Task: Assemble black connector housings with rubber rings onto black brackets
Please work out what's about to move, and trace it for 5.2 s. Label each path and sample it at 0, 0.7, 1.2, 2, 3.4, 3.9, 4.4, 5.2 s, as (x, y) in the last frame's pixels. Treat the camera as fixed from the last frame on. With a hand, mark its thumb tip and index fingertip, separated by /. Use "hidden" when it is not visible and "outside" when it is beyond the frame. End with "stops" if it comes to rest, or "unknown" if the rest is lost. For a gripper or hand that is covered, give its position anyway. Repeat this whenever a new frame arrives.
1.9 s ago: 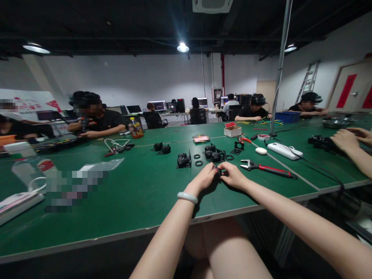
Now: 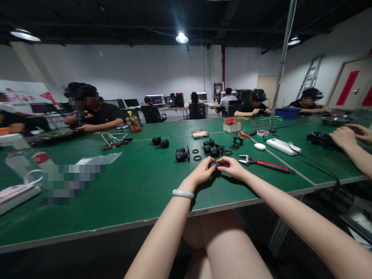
black connector housing with bracket: (214, 165) (215, 165) (214, 165) (207, 162) (133, 167) stops
left hand: (216, 167)/(217, 165) (216, 167)/(217, 165) (218, 173)/(215, 159) (211, 172)/(207, 155) (166, 149)/(157, 137) (215, 159)/(218, 147) (204, 156)/(204, 150) (190, 159)/(189, 151)

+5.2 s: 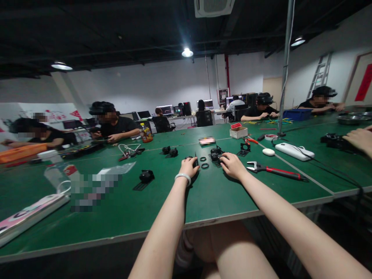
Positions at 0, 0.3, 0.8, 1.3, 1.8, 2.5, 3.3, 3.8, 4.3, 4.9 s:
black connector housing with bracket: (194, 163) (201, 165) (214, 171) (215, 175) (214, 173) (215, 173) (217, 173) stops
left hand: (199, 167)/(198, 158) (205, 171)/(205, 162) (220, 181)/(219, 167) (217, 184)/(219, 167) (219, 181)/(216, 170) (219, 180)/(215, 173) (220, 176)/(216, 173) (220, 176)/(218, 172) (221, 175)/(218, 171) (226, 181)/(222, 171)
right hand: (223, 165)/(220, 161) (224, 164)/(221, 161) (220, 175)/(216, 164) (222, 178)/(217, 166) (223, 179)/(217, 168) (224, 180)/(217, 169) (224, 180)/(217, 169) (225, 179)/(218, 169) (224, 176)/(218, 169) (224, 176)/(222, 171)

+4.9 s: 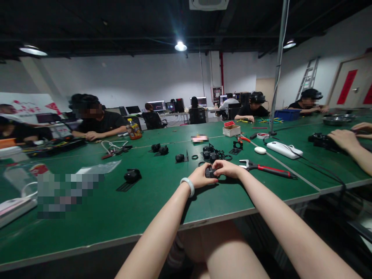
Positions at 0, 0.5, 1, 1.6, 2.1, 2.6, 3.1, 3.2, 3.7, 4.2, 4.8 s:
black connector housing with bracket: (210, 172) (206, 171) (192, 161) (196, 166) (206, 170) stops
black rubber ring: (201, 164) (201, 164) (202, 165) (208, 170) (211, 163) (212, 167) stops
left hand: (217, 181)/(214, 170) (212, 179)/(209, 168) (198, 164)/(191, 158) (203, 170)/(197, 162) (212, 177)/(207, 168) stops
right hand: (216, 175)/(214, 170) (213, 173)/(211, 170) (208, 172)/(203, 167) (208, 172)/(210, 172) (212, 163)/(212, 165) (212, 167)/(213, 168) (213, 168)/(216, 168) (213, 169)/(216, 168) (214, 172)/(212, 165) stops

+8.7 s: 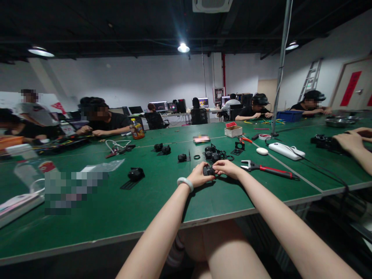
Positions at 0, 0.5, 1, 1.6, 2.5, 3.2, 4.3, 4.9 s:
right hand: (213, 168)/(213, 169) (212, 166)/(213, 171) (212, 165)/(215, 172) (212, 164)/(217, 171) (214, 164)/(218, 171) (215, 162)/(220, 169) (220, 176)/(215, 164) (219, 175)/(216, 166)

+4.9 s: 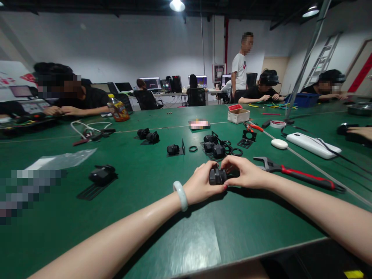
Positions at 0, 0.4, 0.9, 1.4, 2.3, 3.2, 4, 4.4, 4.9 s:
right hand: (228, 185)/(222, 171) (227, 184)/(222, 172) (225, 175)/(221, 172) (228, 183)/(225, 166) (226, 179)/(224, 170) (226, 180)/(223, 172) (228, 184)/(223, 170) (225, 174)/(222, 172) (227, 182)/(224, 168)

